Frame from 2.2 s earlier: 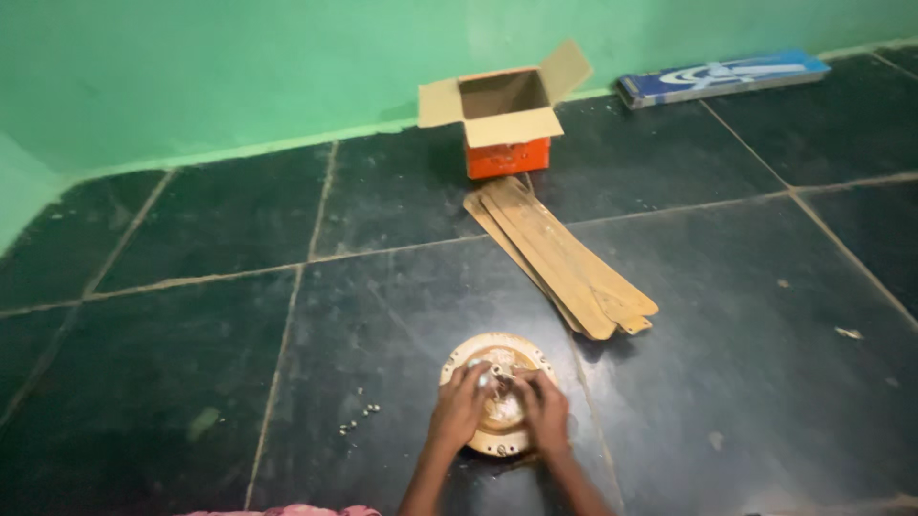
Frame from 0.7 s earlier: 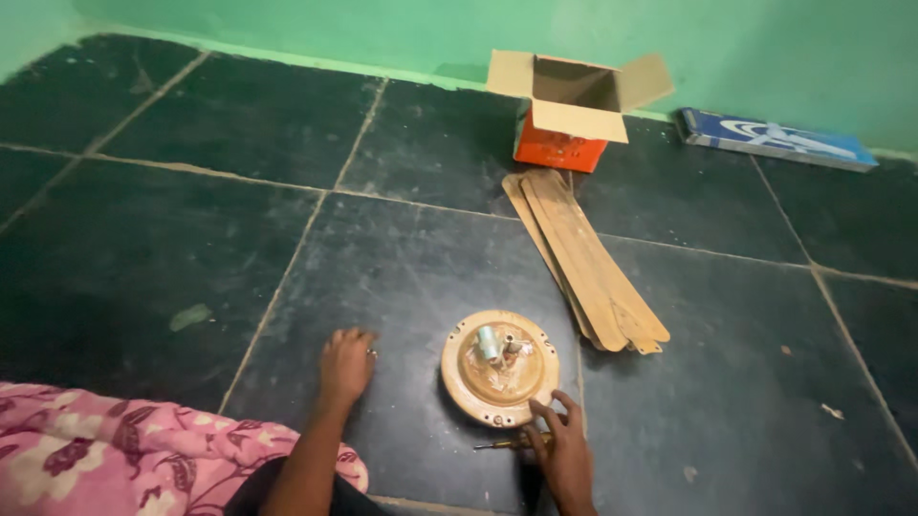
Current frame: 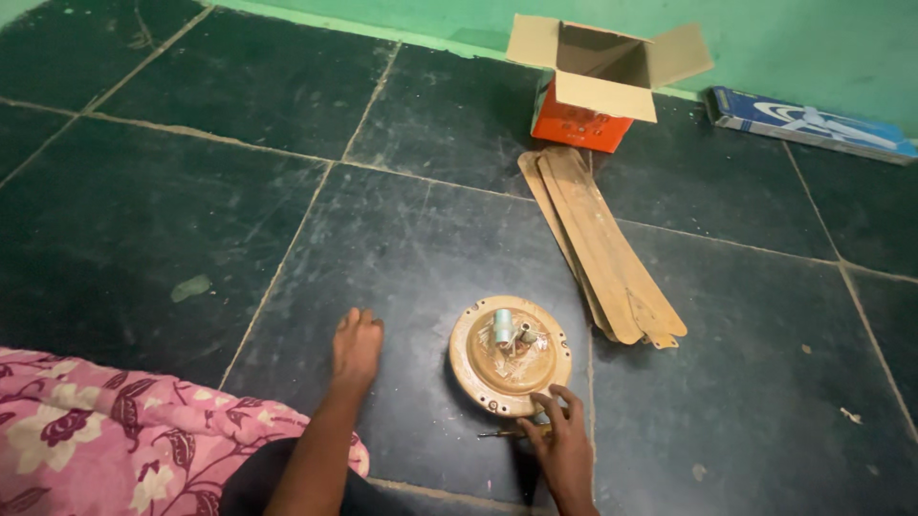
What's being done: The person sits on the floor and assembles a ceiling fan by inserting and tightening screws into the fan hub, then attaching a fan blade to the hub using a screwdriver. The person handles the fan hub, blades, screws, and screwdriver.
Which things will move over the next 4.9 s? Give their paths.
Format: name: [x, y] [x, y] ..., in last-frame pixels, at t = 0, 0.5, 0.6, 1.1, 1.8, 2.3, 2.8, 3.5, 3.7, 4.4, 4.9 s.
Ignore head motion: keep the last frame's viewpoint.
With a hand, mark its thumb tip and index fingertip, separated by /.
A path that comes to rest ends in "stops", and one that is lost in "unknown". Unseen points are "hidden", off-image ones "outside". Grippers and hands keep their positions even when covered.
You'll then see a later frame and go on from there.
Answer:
tan fan blade: [608, 245] [608, 245] [608, 245] [608, 245] [618, 254] [634, 280] [624, 311] [333, 326] [356, 331] [384, 375] [382, 377]
yellow screwdriver: [511, 433] [511, 433] [511, 433] [511, 433] [511, 433] [511, 433] [511, 433] [511, 433] [539, 457] [549, 447] [542, 451]
left hand: [372, 334]/[375, 330] [399, 338]/[400, 338] [400, 339]/[400, 338] [410, 342]/[411, 315] [539, 427]/[542, 378] [519, 403]/[530, 369] [530, 396]/[529, 354] [407, 366]/[409, 350] [410, 365]/[411, 351] [416, 395]/[406, 373] [421, 393]/[410, 371]
right hand: [522, 422]/[537, 396] [522, 420]/[538, 394] [523, 421]/[539, 395] [593, 391]/[597, 379] [666, 329]/[665, 332] [691, 367]/[697, 369] [680, 452]/[672, 435] [578, 432]/[578, 409] [540, 473]/[546, 448] [566, 472]/[570, 443] [558, 458]/[564, 438]

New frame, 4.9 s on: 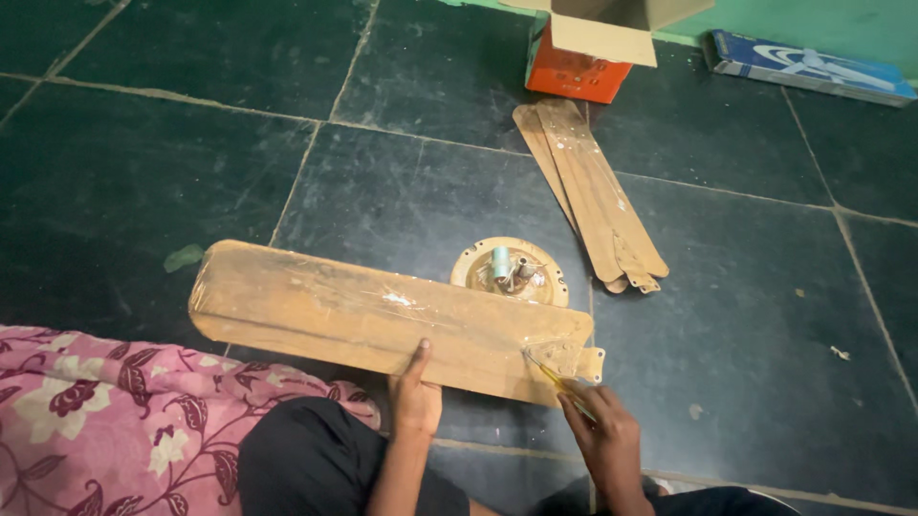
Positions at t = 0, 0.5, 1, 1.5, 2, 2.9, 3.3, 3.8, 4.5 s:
tan fan blade: [394, 321] [392, 318] [392, 318] [392, 313] [395, 302] [393, 305] [395, 305] [395, 303] [388, 298]
left hand: [427, 345]/[415, 325] [430, 343]/[415, 323] [430, 343]/[423, 326] [436, 344]/[424, 325] [441, 340]/[442, 329] [435, 338]/[428, 322] stops
right hand: [564, 399]/[569, 379] [559, 398]/[562, 379] [558, 398]/[561, 379] [557, 399]/[556, 380] [560, 380]/[559, 368] [572, 399]/[574, 386] [572, 398]/[573, 383] [572, 397]/[574, 383] [572, 387]/[570, 375]

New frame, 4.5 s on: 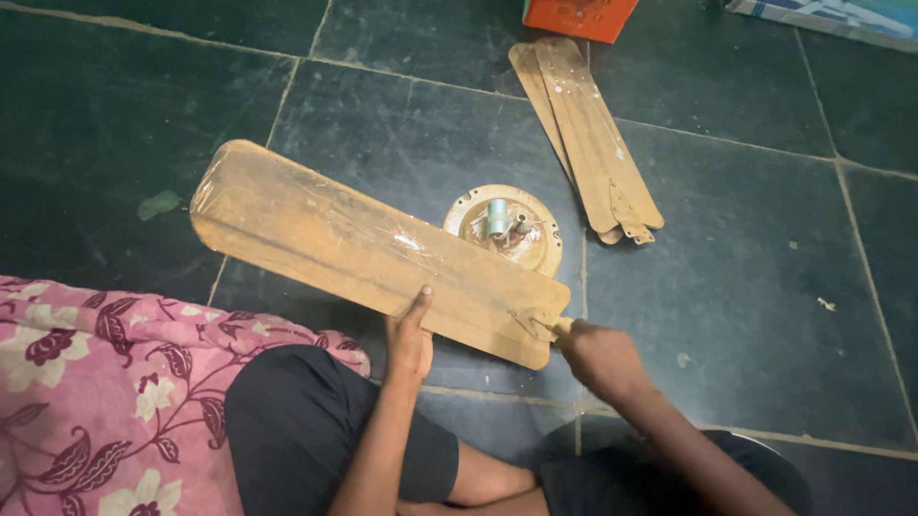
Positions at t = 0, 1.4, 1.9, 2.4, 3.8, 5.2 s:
tan fan blade: [377, 254] [381, 253] [383, 250] [389, 256] [376, 263] [415, 280]
yellow screwdriver: [558, 328] [552, 325] [552, 318] [553, 327] [618, 318] [538, 369]
left hand: [430, 292]/[422, 273] [429, 290]/[421, 274] [432, 287]/[427, 273] [433, 291]/[429, 278] [393, 298]/[407, 278] [381, 302]/[420, 272]
right hand: [566, 344]/[564, 331] [558, 338]/[556, 329] [563, 331]/[560, 322] [565, 342]/[559, 330] [608, 331]/[611, 309] [563, 390]/[558, 366]

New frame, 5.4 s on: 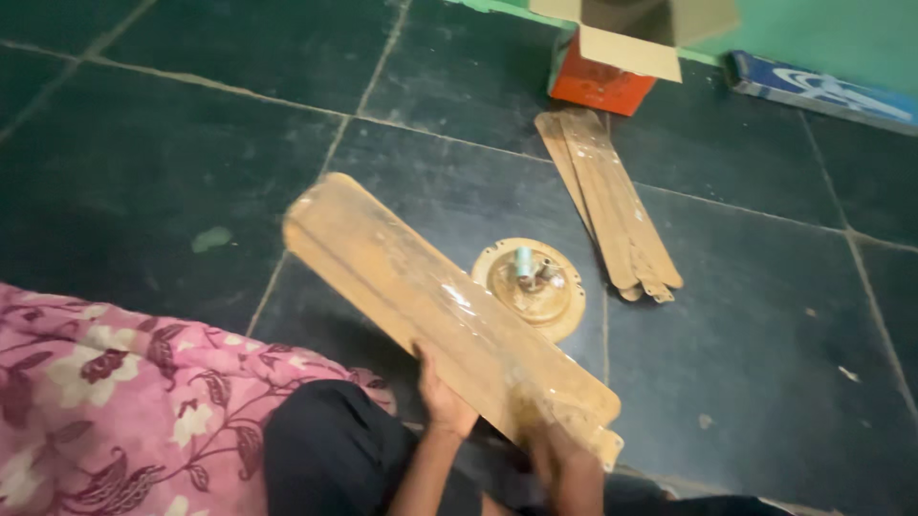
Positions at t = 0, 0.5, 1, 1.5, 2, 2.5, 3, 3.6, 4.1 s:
tan fan blade: [448, 320] [454, 332] [483, 325] [370, 360] [366, 380] [376, 395] [377, 360] [356, 366] [358, 404]
yellow screwdriver: [534, 407] [548, 338] [564, 266] [480, 479] [482, 405] [543, 440] [566, 490] [601, 417] [638, 400]
left hand: [416, 350]/[449, 322] [428, 362]/[457, 341] [452, 356]/[489, 340] [398, 347]/[418, 349] [421, 351]/[435, 351] [423, 331]/[463, 349] [451, 326]/[497, 370] [439, 327]/[461, 386] [407, 324]/[449, 370]
right hand: [540, 433]/[543, 426] [508, 405]/[516, 395] [557, 296]/[572, 269] [518, 474]/[514, 446] [496, 455]/[487, 421] [577, 474]/[558, 433] [598, 514]/[591, 485] [633, 429]/[617, 430] [623, 412]/[618, 417]

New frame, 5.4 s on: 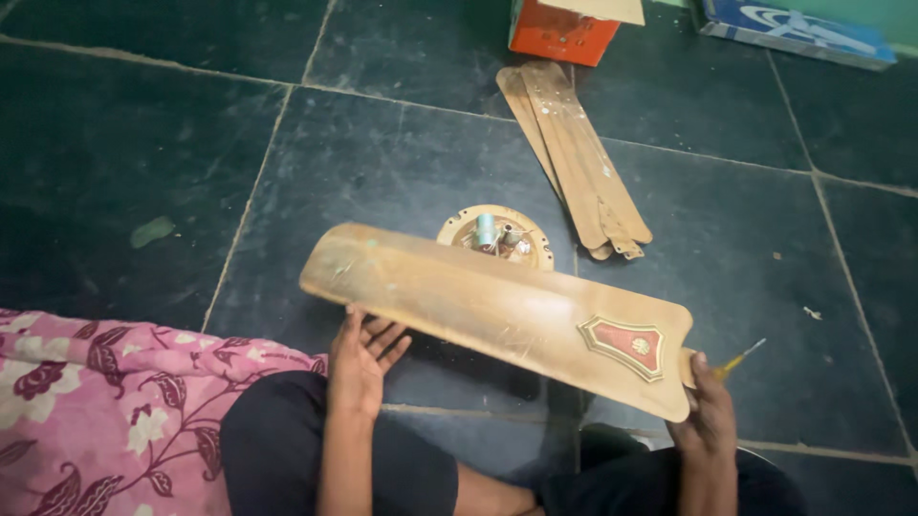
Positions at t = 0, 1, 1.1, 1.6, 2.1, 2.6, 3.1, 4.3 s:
round tan fan hub: [495, 239] [495, 239] [495, 239] [512, 266] [505, 260] stops
tan fan blade: [499, 315] [774, 291] [803, 303] [772, 355] [743, 368] [708, 379] [692, 378] [661, 379]
yellow screwdriver: [730, 365] [871, 357] outside [818, 331] [714, 301] [699, 311] [686, 325] [667, 333]
left hand: [348, 310]/[377, 306] [580, 440]/[599, 426] [563, 429]/[576, 407] [550, 276]/[476, 242] [535, 280]/[478, 222] [530, 294]/[487, 226] [523, 302]/[482, 226] [562, 389]/[561, 354]
right hand: [704, 358]/[682, 351] [813, 327]/[826, 316] [867, 341]/[872, 331] [798, 322]/[821, 325] [696, 313]/[713, 305] [674, 318]/[689, 339] [663, 331]/[684, 352] [655, 346]/[662, 358]

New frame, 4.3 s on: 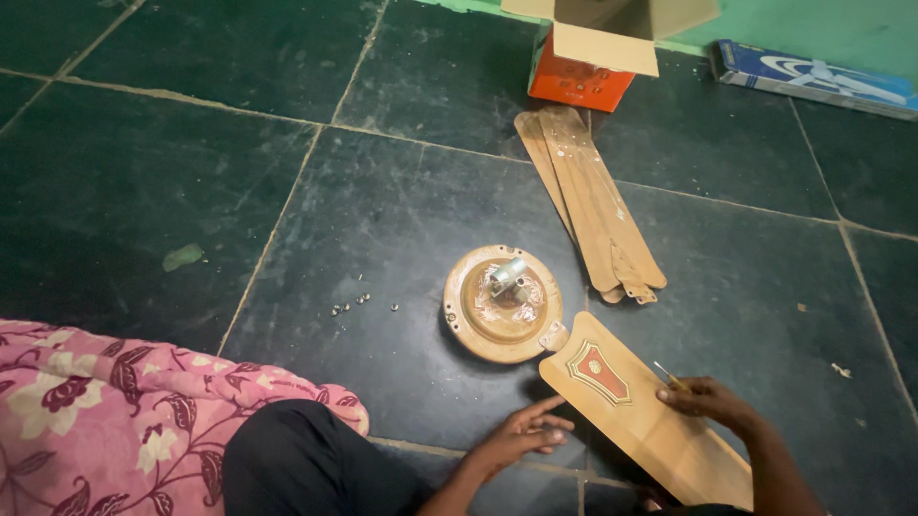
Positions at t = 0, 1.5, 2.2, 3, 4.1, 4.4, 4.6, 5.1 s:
tan fan blade: [667, 430] [668, 436] [666, 439] [664, 438] [659, 444] stops
yellow screwdriver: [674, 381] [667, 379] [669, 383] [666, 383] [662, 391] [660, 392] [661, 394] [652, 378]
left hand: [559, 436]/[561, 397] [565, 454]/[568, 407] [564, 445]/[568, 410] [564, 438]/[566, 410] [555, 426]/[562, 409] [555, 425]/[560, 410] [554, 423]/[559, 413] [546, 421]/[549, 418]
right hand: [661, 394]/[669, 408] [658, 393]/[665, 392] [657, 397]/[665, 396] [655, 398]/[665, 393] [655, 408]/[662, 406] [652, 410]/[661, 406] [650, 410]/[659, 407] [652, 396]/[657, 388]

